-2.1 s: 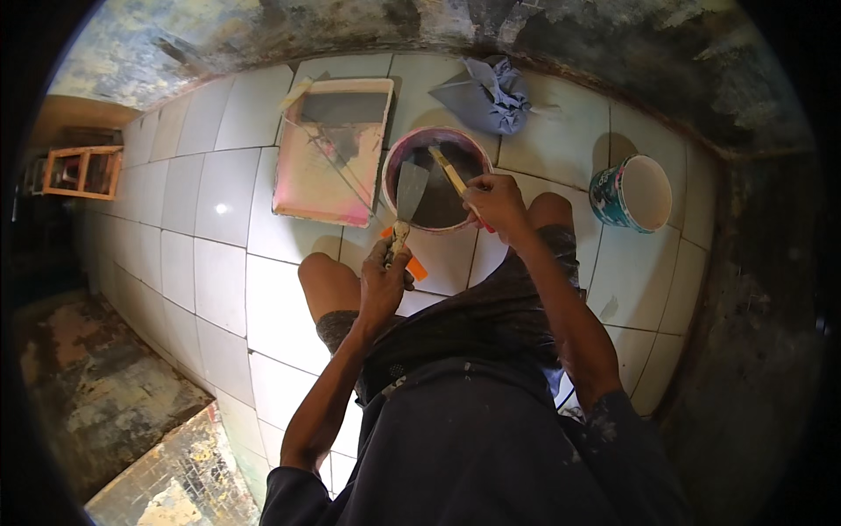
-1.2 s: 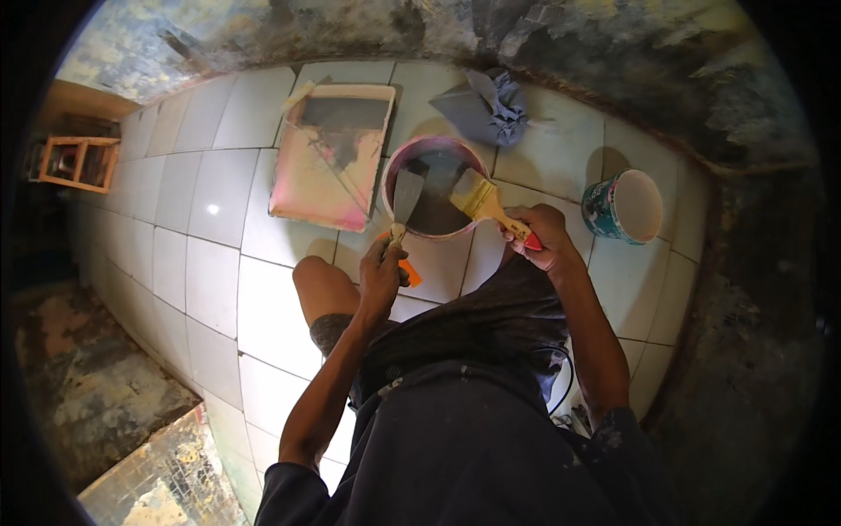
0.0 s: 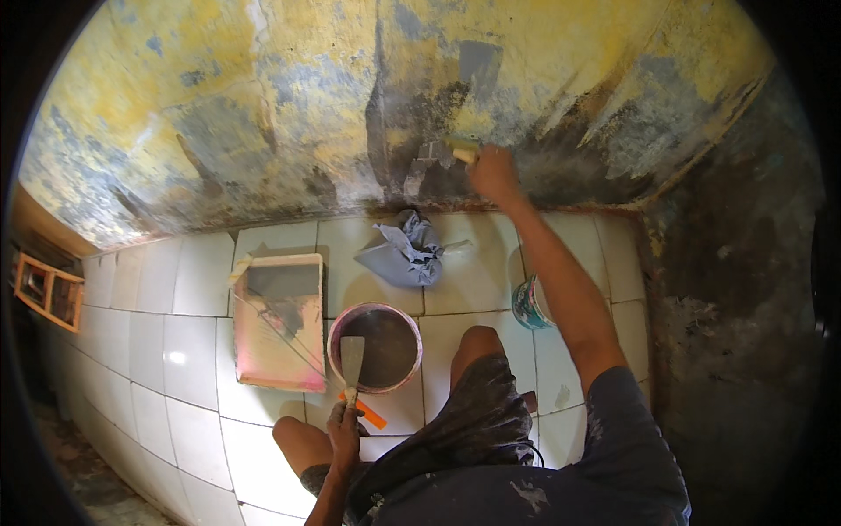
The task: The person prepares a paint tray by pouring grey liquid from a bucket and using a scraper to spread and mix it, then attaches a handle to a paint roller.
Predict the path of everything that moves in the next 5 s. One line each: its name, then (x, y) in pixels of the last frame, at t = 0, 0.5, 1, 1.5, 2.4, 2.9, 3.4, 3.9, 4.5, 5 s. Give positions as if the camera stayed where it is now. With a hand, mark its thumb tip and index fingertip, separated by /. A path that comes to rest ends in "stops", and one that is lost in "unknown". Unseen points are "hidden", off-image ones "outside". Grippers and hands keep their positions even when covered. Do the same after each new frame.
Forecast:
yellow paintbrush with red-tipped handle: (467, 154) (510, 57) (526, 40) (488, 178) (491, 222) (409, 280) (269, 370) (263, 378) stops
metal scraper with paint-crusted handle: (351, 379) (353, 377) (348, 380) (350, 379) (350, 378) (352, 375) (356, 370) (357, 379) (382, 368) (372, 341)
left hand: (351, 407)/(358, 405) (354, 405)/(360, 403) (351, 406)/(359, 404) (352, 405)/(359, 406) (351, 404)/(359, 403) (355, 402)/(363, 402) (360, 402)/(370, 405) (359, 421)/(369, 417) (400, 396)/(406, 387) (286, 491)/(282, 494)
right hand: (473, 164)/(478, 159) (512, 86)/(519, 77) (532, 60)/(541, 62) (492, 188)/(498, 183) (495, 244)/(502, 234) (425, 299)/(426, 283) (282, 380)/(278, 368) (272, 407)/(274, 394) (418, 391)/(411, 373) (375, 350)/(379, 347)

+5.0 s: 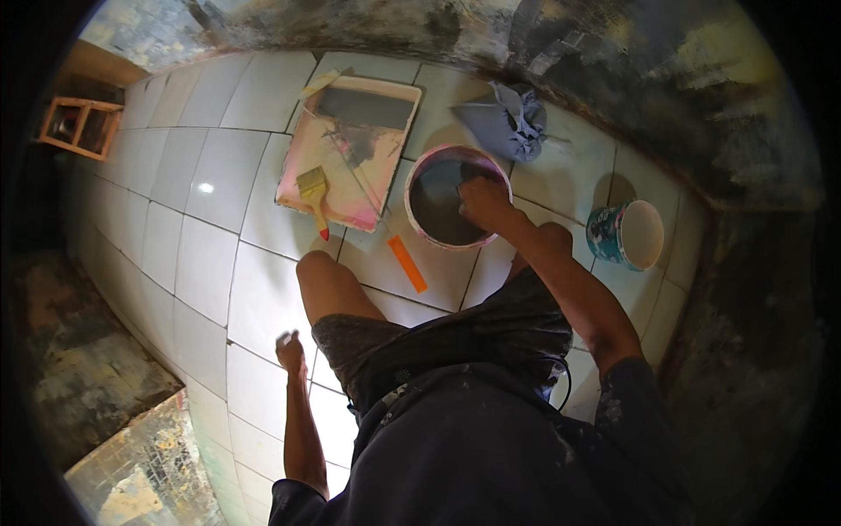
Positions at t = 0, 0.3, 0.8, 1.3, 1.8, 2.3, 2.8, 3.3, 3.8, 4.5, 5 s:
metal scraper with paint-crusted handle: (464, 193) (462, 184) (467, 183) (472, 182) (469, 186) (464, 190) (469, 192) (478, 207) (506, 196) (506, 216) (503, 219)
left hand: (294, 331)/(288, 333) (354, 378)/(321, 365) (355, 372)/(322, 359) (356, 372)/(323, 360) (339, 366)/(337, 363) (337, 361)/(341, 364) (339, 362)/(342, 364) (340, 364)/(340, 365) (338, 364)/(339, 367) (295, 259)/(287, 254) (338, 217)/(330, 226)
right hand: (463, 204)/(468, 203) (465, 187)/(470, 185) (469, 189)/(474, 183) (475, 187)/(479, 182) (471, 186)/(475, 183) (471, 193)/(475, 191) (476, 190)/(480, 188) (485, 207)/(488, 201) (535, 213)/(534, 203) (525, 240)/(524, 224) (523, 249)/(526, 238)

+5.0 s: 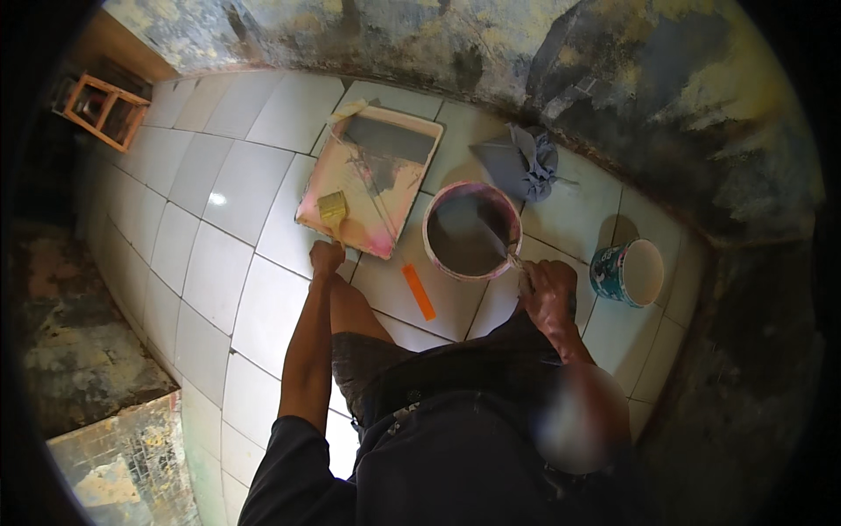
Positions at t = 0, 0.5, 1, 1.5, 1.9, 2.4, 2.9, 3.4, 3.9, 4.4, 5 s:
yellow paintbrush with red-tipped handle: (334, 220) (335, 220) (481, 243) (488, 252) (497, 263) (494, 276) (482, 242) (511, 242) (493, 283) (485, 250) (504, 240)
metal scraper with paint-crusted handle: (503, 250) (500, 252) (465, 256) (465, 253) (461, 256) (461, 251) (462, 257) (463, 257) (456, 259) (458, 263) (450, 258)
left hand: (340, 243)/(331, 251) (335, 236)/(339, 242) (471, 291)/(474, 283) (458, 278)/(462, 285) (464, 271)/(472, 277) (458, 273)/(461, 281) (457, 278)/(462, 283) (443, 281)/(449, 285) (454, 287)/(448, 280) (455, 289)/(448, 284) (436, 285)/(437, 290)
right hand: (522, 279)/(525, 268) (522, 281)/(513, 274) (487, 283)/(477, 281) (483, 279)/(468, 278) (491, 297)/(482, 285) (500, 317)/(506, 285) (487, 267)/(489, 246) (518, 264)/(509, 261) (505, 307)/(494, 314) (493, 263)/(480, 267) (511, 256)/(504, 264)

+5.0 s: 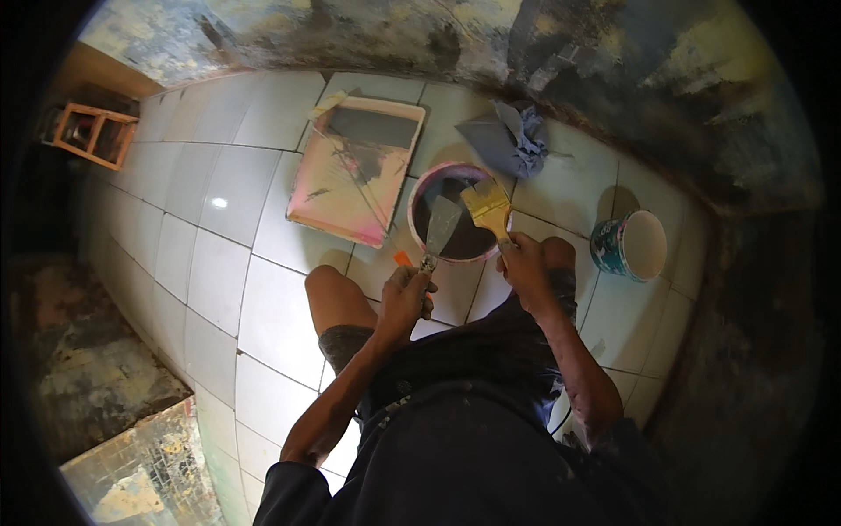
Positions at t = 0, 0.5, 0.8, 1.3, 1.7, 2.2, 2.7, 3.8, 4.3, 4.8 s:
yellow paintbrush with red-tipped handle: (494, 221) (488, 223) (505, 216) (503, 215) (508, 214) (529, 216) (520, 199) (529, 214) (648, 238) (642, 231)
metal scraper with paint-crusted handle: (435, 245) (316, 219) (314, 211) (300, 211) stops
left hand: (425, 272)/(428, 277) (314, 235)/(318, 242) (312, 220)/(315, 228) (293, 231)/(288, 237) (312, 225)/(306, 223) (414, 233)/(417, 223) (417, 232)/(406, 222) (417, 229)/(402, 220) (406, 231)/(397, 224) (399, 232)/(392, 227)
right hand: (502, 238)/(496, 246) (505, 245)/(504, 248) (527, 231)/(529, 236) (532, 221)/(533, 233) (540, 217)/(541, 229) (560, 222)/(566, 228) (556, 227)/(547, 201) (560, 237)/(553, 226) (643, 269)/(654, 256) (628, 256)/(642, 244)

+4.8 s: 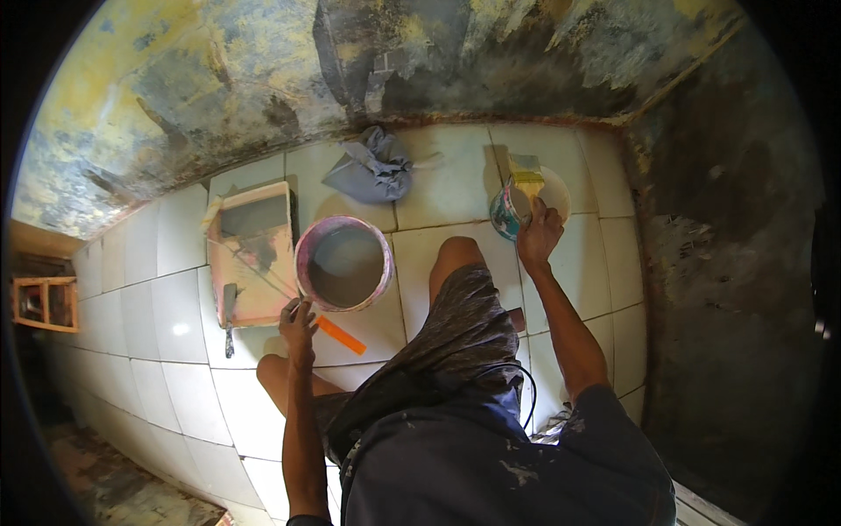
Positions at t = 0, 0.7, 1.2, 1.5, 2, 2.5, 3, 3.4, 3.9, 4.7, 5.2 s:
yellow paintbrush with red-tipped handle: (531, 188) (525, 204) stops
long paint roller with orange handle: (268, 285) (268, 285) (268, 285) (279, 284) (237, 292) (173, 361) (194, 351) (173, 382) (174, 388) (183, 398) (213, 389)
left hand: (306, 301)/(302, 299) (243, 381)/(245, 376) (288, 441)/(280, 452) (286, 428)/(268, 437) (244, 421)/(226, 433) (246, 425)/(228, 434) (247, 427)/(231, 436) (247, 430)/(230, 439) (244, 427)/(228, 437) stops
right hand: (530, 217)/(537, 199) (429, 290)/(429, 273) (341, 350)/(343, 323) (347, 331)/(350, 307) (331, 350)/(336, 340) (259, 416)/(268, 395) (246, 388)/(256, 368) (244, 427)/(254, 407) (256, 436)/(264, 413) (277, 436)/(290, 428) (303, 428)/(314, 430)

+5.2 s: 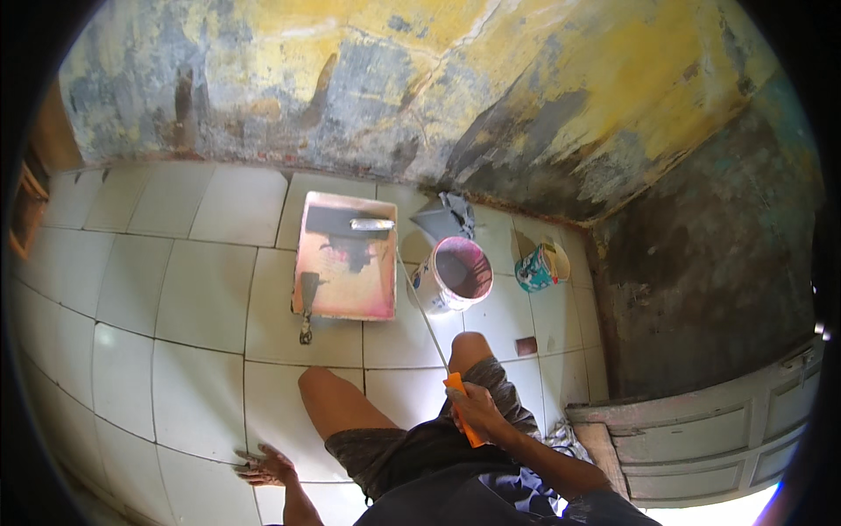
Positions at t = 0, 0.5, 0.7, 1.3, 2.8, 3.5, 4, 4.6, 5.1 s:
long paint roller with orange handle: (426, 320) (532, 195) (540, 167) (527, 172) (519, 214) (551, 179) (506, 227) (517, 228) (584, 174)
left hand: (258, 446)/(234, 453) (306, 463)/(276, 475) (329, 452)/(294, 461) (338, 441)/(305, 444) (333, 473)/(307, 477) (332, 475)/(308, 479) (331, 478)/(307, 480) (332, 475)/(308, 477) (334, 442)/(311, 443)
right hand: (449, 389)/(449, 396) (525, 266)/(514, 278) (530, 227)/(522, 236) (517, 241)/(510, 245) (522, 241)/(517, 251) (553, 225)/(542, 231) (501, 271)/(494, 277) (518, 257)/(511, 262) (583, 227)/(570, 226)

